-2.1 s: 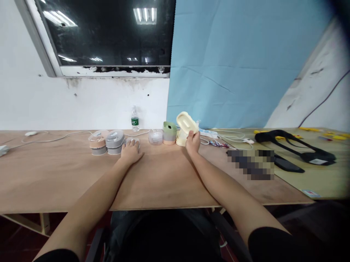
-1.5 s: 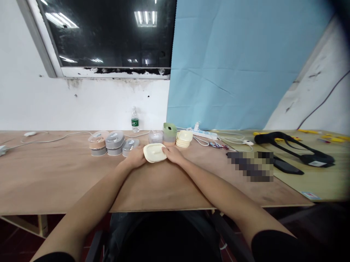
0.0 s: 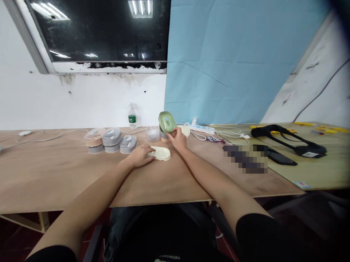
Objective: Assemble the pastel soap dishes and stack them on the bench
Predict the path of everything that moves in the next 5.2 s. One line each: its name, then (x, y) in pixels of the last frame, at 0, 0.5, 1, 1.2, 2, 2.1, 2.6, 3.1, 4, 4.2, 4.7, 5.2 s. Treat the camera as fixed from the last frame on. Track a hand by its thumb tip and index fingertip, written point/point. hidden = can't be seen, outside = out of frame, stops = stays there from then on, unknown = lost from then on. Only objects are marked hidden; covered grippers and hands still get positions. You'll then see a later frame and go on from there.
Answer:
cream soap dish base: (160, 154) (156, 160) (156, 160) (156, 160) (156, 160) (156, 160) (156, 160) (156, 160) (156, 160) (156, 160) hidden hidden
green soap dish tray: (167, 122) (152, 142) (160, 153) (159, 155) (156, 154) (156, 154) (155, 154) (155, 154) (156, 154) (156, 154) (156, 154) (147, 142)
clear soap dish lid: (153, 132) (153, 132) (153, 132) (153, 132) (152, 133) (152, 133) (152, 135) (155, 145) (157, 149) (156, 149) (156, 150) (147, 138)
left hand: (155, 157)/(156, 151) (144, 141)/(141, 133) (151, 147)/(147, 154) (150, 148)/(149, 153) (149, 150)/(148, 149) (149, 150)/(148, 149) (147, 143)/(138, 133) (146, 141)/(146, 136) (154, 151)/(152, 144) (153, 151)/(151, 145) (154, 159)/(153, 143) (145, 152)/(144, 135)
right hand: (168, 134)/(173, 130) (164, 139)/(166, 146) (168, 149)/(173, 154) (169, 153)/(174, 157) (156, 136)/(155, 133) (155, 136)/(155, 132) (160, 138)/(164, 135) (163, 141)/(168, 146) (163, 145)/(166, 151) (162, 145)/(165, 151) (162, 145)/(165, 151) (167, 139)/(168, 148)

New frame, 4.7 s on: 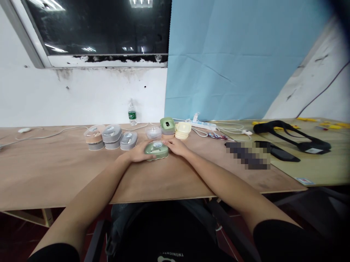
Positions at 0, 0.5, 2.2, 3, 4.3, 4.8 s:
green soap dish tray: (156, 151) (147, 138) (126, 135) stops
clear soap dish lid: (157, 146) (148, 135) (126, 130) stops
cream soap dish base: (184, 127) (184, 127) hidden (158, 146) (159, 155) (158, 161)
left hand: (154, 156)/(153, 140) (145, 149)/(144, 131) (152, 154)/(151, 145) (150, 144)/(150, 140) (152, 150)/(152, 148) (151, 147)/(148, 134)
right hand: (163, 141)/(166, 148) (167, 135)/(169, 144) unknown

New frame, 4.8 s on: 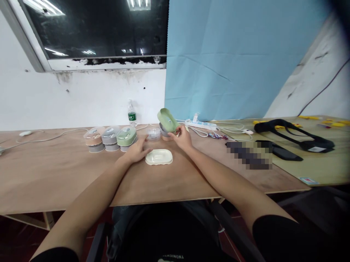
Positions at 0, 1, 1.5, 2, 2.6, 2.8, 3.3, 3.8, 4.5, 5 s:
green soap dish tray: (167, 120) (161, 155) (160, 155) (155, 155) (159, 154) (158, 154) (158, 154) (158, 155) (158, 154) (159, 152)
clear soap dish lid: (154, 133) (154, 133) (154, 133) (153, 133) (154, 134) (157, 137) (158, 143) (159, 149) stops
left hand: (152, 149)/(148, 136) (152, 150)/(150, 157) (153, 151)/(152, 151) (148, 149)/(147, 149) (150, 146)/(147, 141) (150, 142)/(147, 132) (151, 144)/(149, 139) (151, 148)/(150, 146) (152, 148)/(151, 144) (155, 163)/(155, 142)
right hand: (169, 133)/(176, 130) (168, 149)/(174, 153) (167, 143)/(172, 144) (157, 139)/(157, 132) (165, 135)/(168, 132) (167, 139)/(168, 135) (166, 139)/(172, 150) (164, 143)/(168, 152) (165, 143)/(168, 152) (166, 141)/(171, 150)

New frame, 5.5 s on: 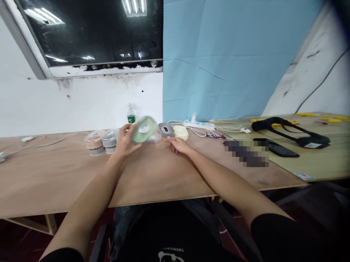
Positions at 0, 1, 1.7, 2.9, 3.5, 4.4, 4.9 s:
green soap dish tray: (144, 130) (92, 134) stops
clear soap dish lid: (144, 127) (91, 130) stops
cream soap dish base: (181, 131) (180, 131) (180, 132) (158, 140) (160, 155) (160, 157) (161, 161)
gray soap dish tray: (166, 129) (166, 129) (166, 129) (166, 129) (166, 129) (165, 125) (158, 141)
left hand: (140, 143)/(134, 125) (92, 134)/(72, 135) (158, 153)/(158, 139) (152, 143)/(149, 134) (157, 153)/(156, 145) (157, 149)/(154, 139) (149, 140)/(147, 133)
right hand: (168, 136)/(170, 146) (185, 133)/(185, 134) (180, 138)/(182, 136) (166, 137)/(166, 144) (163, 148)/(169, 148) (168, 137)/(173, 133) (168, 135)/(170, 143)

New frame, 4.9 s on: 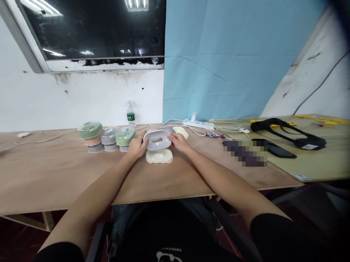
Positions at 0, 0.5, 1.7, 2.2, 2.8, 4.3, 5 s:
gray soap dish tray: (157, 140) (162, 154) (161, 151) stops
left hand: (148, 138)/(146, 131) (155, 150)/(158, 145) (154, 146)/(156, 145) (155, 147)/(156, 144) (158, 154)/(157, 145) (151, 144)/(147, 143) (147, 136)/(145, 129)
right hand: (167, 133)/(169, 142) (165, 146)/(176, 153) (166, 141)/(173, 146) (164, 144)/(173, 147) (168, 145)/(173, 146) (163, 147)/(165, 148) (169, 133)/(171, 144)

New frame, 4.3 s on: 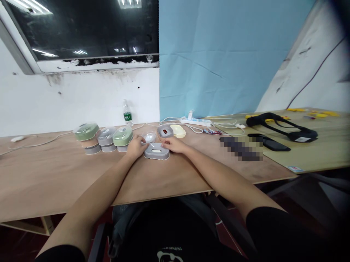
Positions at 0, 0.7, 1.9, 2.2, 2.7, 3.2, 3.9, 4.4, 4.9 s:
gray soap dish tray: (156, 151) (157, 151) (158, 152) (158, 152) (156, 144) (110, 123) (107, 130) (107, 130) (103, 131)
clear soap dish lid: (149, 137) (154, 136) (158, 147) (158, 146) (157, 141) (109, 119) (106, 127) (106, 127) (102, 126)
left hand: (149, 143)/(145, 143) (145, 135)/(143, 129) (150, 143)/(150, 144) (152, 146)/(151, 141) (153, 155)/(152, 134) (119, 129)/(100, 120) (111, 131)/(103, 126) (110, 132)/(104, 126) (126, 130)/(123, 125)
right hand: (161, 146)/(163, 147) (166, 131)/(169, 143) (164, 146)/(172, 151) (164, 146)/(174, 150) (165, 136)/(173, 147) (163, 137)/(168, 146) (162, 141)/(168, 145) (168, 133)/(171, 136) (176, 132)/(175, 128)

